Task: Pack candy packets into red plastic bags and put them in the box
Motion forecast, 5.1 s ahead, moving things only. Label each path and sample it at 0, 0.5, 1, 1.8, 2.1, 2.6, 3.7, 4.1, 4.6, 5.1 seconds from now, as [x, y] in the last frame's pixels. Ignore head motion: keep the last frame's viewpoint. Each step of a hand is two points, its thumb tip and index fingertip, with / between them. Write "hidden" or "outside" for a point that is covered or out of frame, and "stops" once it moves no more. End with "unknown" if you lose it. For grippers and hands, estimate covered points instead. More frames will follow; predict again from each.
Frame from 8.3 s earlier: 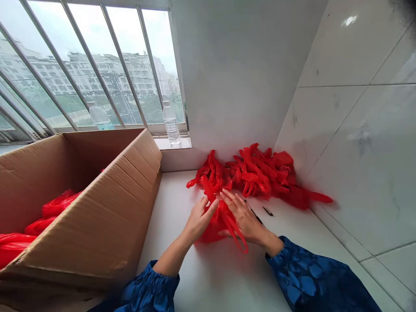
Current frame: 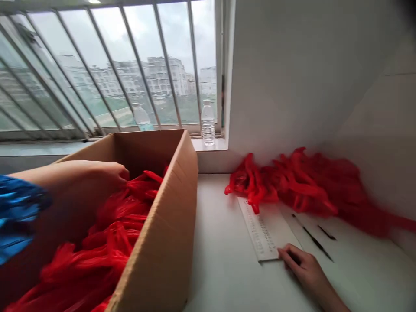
red plastic bag with candy: hidden [285, 182] [288, 184] [267, 217] [265, 226] [265, 216] [271, 220] [277, 218] [287, 225] [283, 221]
right hand: [280, 251]/[286, 265] [266, 181]/[267, 179] [293, 180]/[287, 179] [277, 209]/[280, 210] [276, 211]/[279, 215] [291, 211]/[293, 215] [288, 215]/[295, 218] [294, 202]/[297, 209] [295, 214]/[288, 204] [308, 212]/[310, 217]

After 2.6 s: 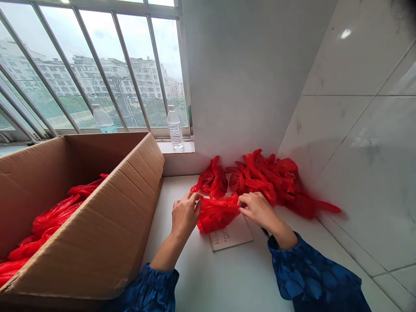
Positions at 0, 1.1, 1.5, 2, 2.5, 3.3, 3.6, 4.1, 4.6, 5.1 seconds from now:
red plastic bag with candy: [217, 213] [219, 215] [223, 213] [228, 217] [226, 214] [228, 229] [225, 239] [228, 230] [229, 224] [228, 227]
left hand: [202, 201]/[204, 201] [207, 204]/[212, 197] [209, 200]/[210, 203] [220, 217]/[232, 204] [211, 203]/[213, 205] [201, 219]/[212, 231] [202, 223]/[211, 236] [222, 247]/[229, 251] [217, 222]/[210, 228] [220, 227]/[224, 220]
right hand: [238, 207]/[240, 210] [232, 209]/[238, 211] [236, 198]/[240, 203] [234, 207]/[231, 200] [244, 205]/[246, 209] [267, 191]/[269, 181] [232, 227]/[228, 231] [233, 238]/[236, 248] [245, 213]/[246, 208] [240, 217]/[235, 215]

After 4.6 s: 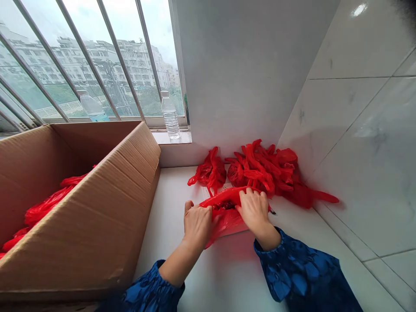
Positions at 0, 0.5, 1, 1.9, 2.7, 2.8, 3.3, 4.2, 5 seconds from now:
red plastic bag with candy: [225, 215] [224, 218] [224, 215] [223, 216] [221, 225] stops
dark red candy packet with gold lettering: hidden hidden hidden hidden [223, 207] [223, 210] [218, 220] [220, 199] [211, 195]
left hand: [213, 213]/[207, 218] [216, 218]/[220, 210] [202, 223]/[205, 213] [209, 208]/[207, 212] [220, 201]/[217, 203] [218, 200]/[215, 202] [213, 203]/[215, 189] [211, 200]/[211, 212] [205, 192]/[203, 206]
right hand: [241, 204]/[242, 199] [236, 207]/[232, 206] [230, 210]/[226, 208] [230, 208]/[222, 198] [227, 219]/[221, 192] [226, 220]/[219, 194] [222, 216]/[213, 201] [232, 187]/[236, 196] [229, 189]/[230, 188]

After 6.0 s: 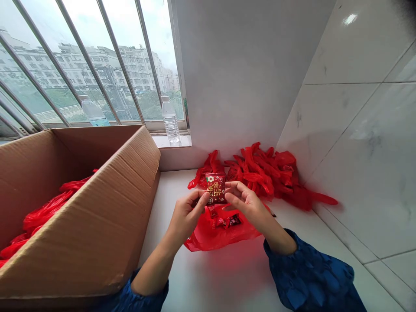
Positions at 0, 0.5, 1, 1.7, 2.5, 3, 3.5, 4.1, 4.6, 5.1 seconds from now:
red plastic bag with candy: [222, 229] [222, 229] [222, 229] [222, 229] [222, 229] [224, 225] [226, 225] [225, 220] [224, 230] [224, 230]
dark red candy packet with gold lettering: [216, 188] [220, 205] [220, 203] [214, 193] [224, 205] [221, 211] stops
small black and red candy packet: [233, 220] [233, 220] [233, 220] [233, 220] [233, 220] [233, 220] [233, 220] [231, 211] [216, 211] [216, 206]
left hand: [212, 197]/[208, 210] [215, 197]/[207, 209] [211, 194]/[205, 209] [213, 201]/[214, 214] [210, 201]/[207, 217] [197, 224]/[193, 226] [189, 231]/[196, 230] [195, 223]/[200, 215] [209, 203]/[206, 214] [208, 198]/[207, 211]
right hand: [228, 192]/[224, 186] [227, 197]/[220, 191] [231, 190]/[229, 199] [229, 198]/[234, 210] [234, 200]/[236, 206] [240, 204]/[240, 208] unknown

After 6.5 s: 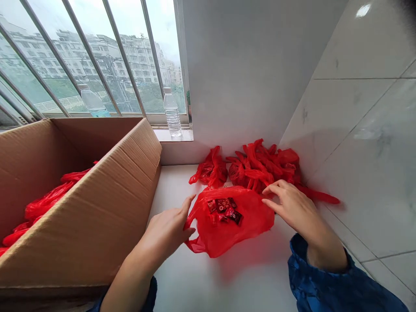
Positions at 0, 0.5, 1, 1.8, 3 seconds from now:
red plastic bag with candy: [229, 220] [231, 209] [232, 197] [233, 204] [224, 215]
left hand: [188, 226]/[194, 196] [198, 198]/[195, 172] [195, 181]/[192, 159] [209, 175]/[203, 176] [222, 188]/[228, 184]
right hand: [264, 199]/[264, 197] [257, 210]/[261, 204] [273, 179]/[275, 182] [250, 182]/[250, 161] [233, 195]/[225, 194]

